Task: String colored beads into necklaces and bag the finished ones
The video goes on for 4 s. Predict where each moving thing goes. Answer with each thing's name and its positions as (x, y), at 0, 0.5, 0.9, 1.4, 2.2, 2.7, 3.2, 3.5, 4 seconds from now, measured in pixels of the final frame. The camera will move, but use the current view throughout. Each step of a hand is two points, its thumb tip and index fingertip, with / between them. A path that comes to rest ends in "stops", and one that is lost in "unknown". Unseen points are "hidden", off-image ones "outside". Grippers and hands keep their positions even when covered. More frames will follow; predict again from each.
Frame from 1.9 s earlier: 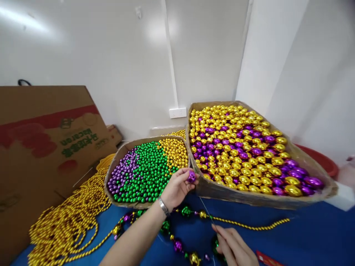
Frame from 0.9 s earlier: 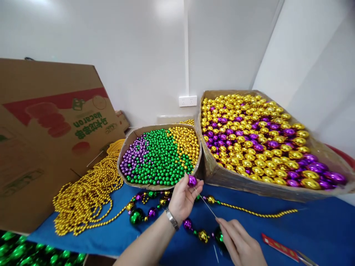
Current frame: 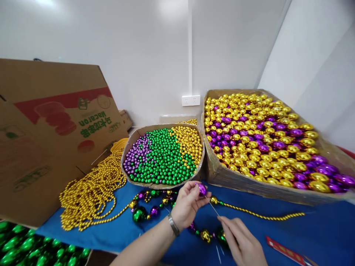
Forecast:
large purple oval bead: (201, 190) (199, 191) (203, 200) (214, 213) (211, 215) (213, 216) (237, 222) (241, 227) hidden
small green bead: hidden hidden hidden hidden (189, 187) (190, 189) (219, 205) (237, 215) hidden
long beading needle: (214, 208) (212, 208) (212, 211) (203, 196) (199, 201) (202, 202) (235, 206) (259, 209) (307, 214)
left hand: (200, 187)/(200, 184) (200, 191)/(198, 185) (205, 200)/(204, 190) (171, 182)/(175, 181) (187, 185)/(191, 182) (189, 185)/(194, 185) (233, 208)/(235, 207) (250, 216)/(252, 219) (253, 222)/(256, 228)
right hand: (225, 228)/(217, 217) (224, 230)/(217, 216) (222, 227)/(215, 217) (224, 230)/(218, 221) (222, 231)/(215, 222) (225, 233)/(218, 224) (239, 227)/(235, 222) (238, 228)/(234, 224) (287, 215)/(281, 215)

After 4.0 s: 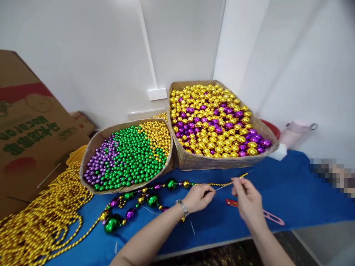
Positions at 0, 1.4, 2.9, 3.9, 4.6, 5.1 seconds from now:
green, purple and gold bead necklace: (155, 201) (159, 203) (157, 213) (157, 228) (143, 241) (151, 228)
large purple oval bead: hidden (194, 199) (184, 205) (189, 214) hidden hidden
long beading needle: (244, 175) (278, 198) stops
left hand: (214, 193)/(217, 197) (207, 177)/(206, 182) (208, 193)/(205, 193) (207, 186)/(206, 189) (211, 204)/(210, 206) (206, 196)/(203, 199)
right hand: (234, 180)/(231, 181) (238, 182)/(231, 170) (204, 183)/(193, 177) (206, 152)/(203, 161) (146, 143)/(145, 165) (169, 189)/(167, 184)

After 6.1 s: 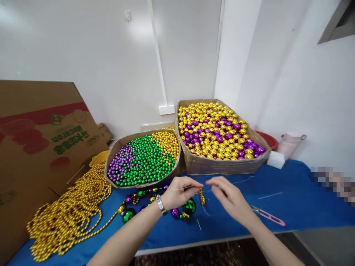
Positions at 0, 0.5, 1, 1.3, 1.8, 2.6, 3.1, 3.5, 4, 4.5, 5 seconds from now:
green, purple and gold bead necklace: (166, 203) (167, 203) (167, 204) (166, 204) (172, 206) (172, 206) (174, 191) (163, 174) (171, 195) (176, 206) (178, 203)
large purple oval bead: hidden hidden hidden hidden (189, 190) (189, 193) (186, 164) (175, 123) (169, 143) (186, 195) (192, 194)
left hand: (200, 188)/(204, 186) (194, 187)/(201, 184) (196, 191)/(204, 189) (196, 190)/(202, 189) (177, 187)/(178, 194) (180, 184)/(180, 191) (187, 146)/(188, 154) (172, 83)/(178, 100) (165, 122)/(162, 133) (186, 167)/(188, 170) (184, 171)/(185, 177)
right hand: (209, 190)/(203, 189) (202, 187)/(199, 192) (202, 186)/(197, 187) (194, 194)/(194, 203) (200, 193)/(201, 200) (213, 180)/(213, 188) (197, 160)/(205, 166) (191, 107)/(205, 112) (186, 129)/(196, 134) (192, 162)/(200, 173) (193, 173)/(189, 167)

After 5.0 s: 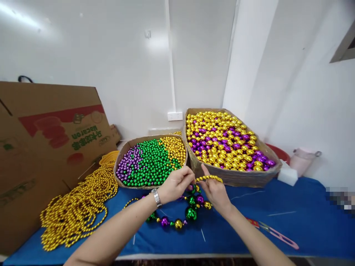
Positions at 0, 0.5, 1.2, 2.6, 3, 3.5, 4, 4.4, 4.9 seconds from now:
green, purple and gold bead necklace: (186, 207) (184, 205) (181, 211) (178, 211) (179, 212) (179, 211) (179, 215) (180, 213) (181, 212)
large purple oval bead: (200, 199) (198, 196) hidden (184, 191) (183, 191) (183, 191) (181, 190) (183, 190) (185, 186)
left hand: (194, 175)/(194, 182) (189, 173)/(189, 179) (188, 178)/(187, 184) (183, 186)/(184, 187) (181, 189)/(181, 181) (180, 189)/(181, 192) (178, 199)/(186, 191) (180, 195)/(183, 196) (169, 183)/(168, 190)
right hand: (201, 179)/(197, 173) (197, 178)/(197, 164) (197, 220)/(189, 205) (190, 184)/(188, 187) (188, 184)/(185, 186) (185, 186)/(186, 191) (186, 194)/(190, 200) (189, 190)/(192, 196) (200, 183)/(201, 191)

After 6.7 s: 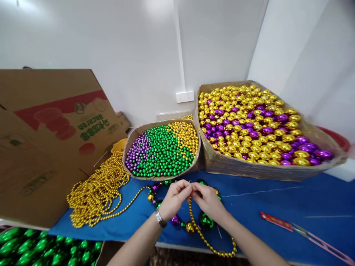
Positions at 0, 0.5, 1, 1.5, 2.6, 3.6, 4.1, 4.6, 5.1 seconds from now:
green, purple and gold bead necklace: (190, 213) (191, 214) (194, 214) (199, 215) (197, 219) (198, 221) (198, 217) (198, 219) (199, 220)
large purple oval bead: hidden (193, 190) (196, 190) hidden (218, 195) (217, 197) stops
pink-handled thread snips: (320, 244) (320, 244) (320, 244) (320, 244) (324, 240) (254, 206) (330, 241) (333, 243) (333, 243)
red lighter: (276, 221) (276, 221) (276, 221) (276, 221) (276, 221) (276, 221) (276, 221) (246, 202) (238, 196)
left hand: (192, 186)/(193, 192) (187, 185)/(188, 190) (182, 184)/(180, 191) (198, 185)/(201, 189) (227, 202)/(233, 193) (229, 210)/(235, 192) (227, 207)/(226, 177) (230, 212)/(230, 180) (229, 214)/(230, 181)
right hand: (190, 190)/(187, 192) (208, 185)/(206, 191) (218, 182)/(222, 191) (202, 192)/(201, 198) (303, 228)/(296, 220) (251, 204)/(242, 202) (287, 217)/(282, 209) (244, 205)/(241, 203) (231, 196)/(236, 199)

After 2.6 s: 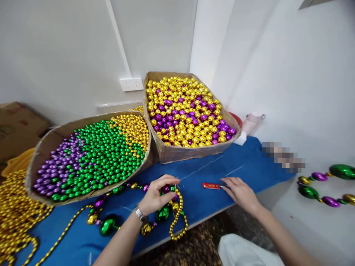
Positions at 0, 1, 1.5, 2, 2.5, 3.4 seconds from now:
green, purple and gold bead necklace: (158, 213) (159, 214) (158, 211) (159, 212) (160, 213) (162, 201)
large purple oval bead: (167, 189) (166, 193) (165, 192) (167, 194) (166, 194) (157, 179)
small green bead: (172, 189) (172, 194) (171, 191) (173, 194) (172, 195) (163, 176)
pink-handled thread snips: (233, 191) (195, 188) (235, 189) stops
red lighter: (211, 185) (211, 185) (211, 185) (190, 186) (183, 184) (202, 189)
left hand: (175, 193)/(179, 182) (177, 200)/(180, 181) (175, 198)/(173, 169) (177, 202)/(176, 171) (177, 204)/(176, 172) (169, 181)/(161, 149)
right hand: (224, 187)/(221, 183) (194, 186)/(188, 186) (217, 182)/(214, 177) (188, 189)/(187, 188) (178, 186)/(183, 186) (201, 186)/(201, 187)

